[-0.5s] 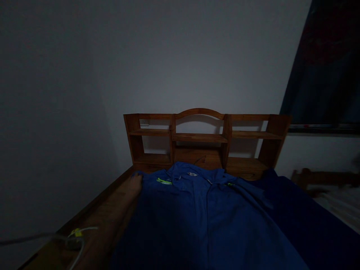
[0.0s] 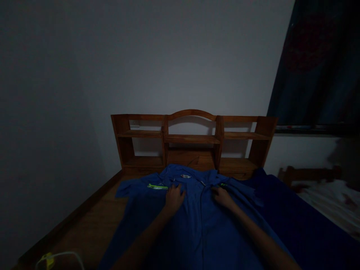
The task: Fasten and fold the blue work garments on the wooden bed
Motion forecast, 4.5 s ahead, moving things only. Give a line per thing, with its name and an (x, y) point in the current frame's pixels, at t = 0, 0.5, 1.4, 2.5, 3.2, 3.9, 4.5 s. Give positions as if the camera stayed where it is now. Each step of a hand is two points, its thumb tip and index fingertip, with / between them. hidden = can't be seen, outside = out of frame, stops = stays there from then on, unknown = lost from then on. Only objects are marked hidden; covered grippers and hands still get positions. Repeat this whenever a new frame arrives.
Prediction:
blue work shirt with neon stripe: (194, 221) (193, 215) (195, 214) (194, 212) (194, 213) stops
left hand: (186, 191)/(182, 184) (184, 178)/(185, 172) (187, 188)/(191, 179) (187, 185)/(188, 185) stops
right hand: (214, 194)/(210, 188) (200, 195)/(200, 175) (196, 203)/(197, 183) (201, 182)/(197, 180) (194, 184)/(191, 182) (194, 187)/(192, 184) (193, 188)/(192, 185)

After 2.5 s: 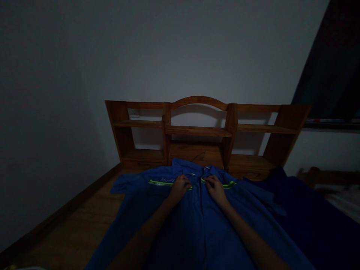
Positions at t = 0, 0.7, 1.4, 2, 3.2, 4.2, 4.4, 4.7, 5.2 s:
right hand: (207, 181)/(202, 179) (199, 184)/(196, 182) (198, 187)/(197, 184) (198, 189)/(196, 185) (199, 186)/(197, 185) (199, 186)/(197, 182) (200, 186)/(196, 182) (199, 186)/(196, 182) (198, 188)/(201, 172)

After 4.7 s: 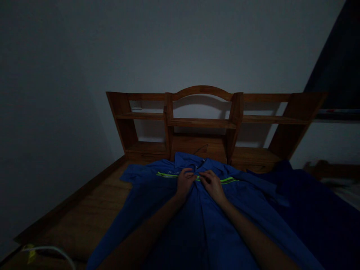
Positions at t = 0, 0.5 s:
right hand: (202, 177)/(198, 173) (201, 179)/(204, 164)

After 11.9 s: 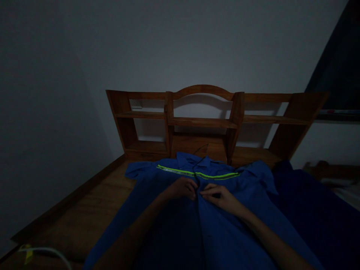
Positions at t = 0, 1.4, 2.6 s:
right hand: (205, 197)/(198, 194) (199, 201)/(199, 198) (199, 197)/(200, 197)

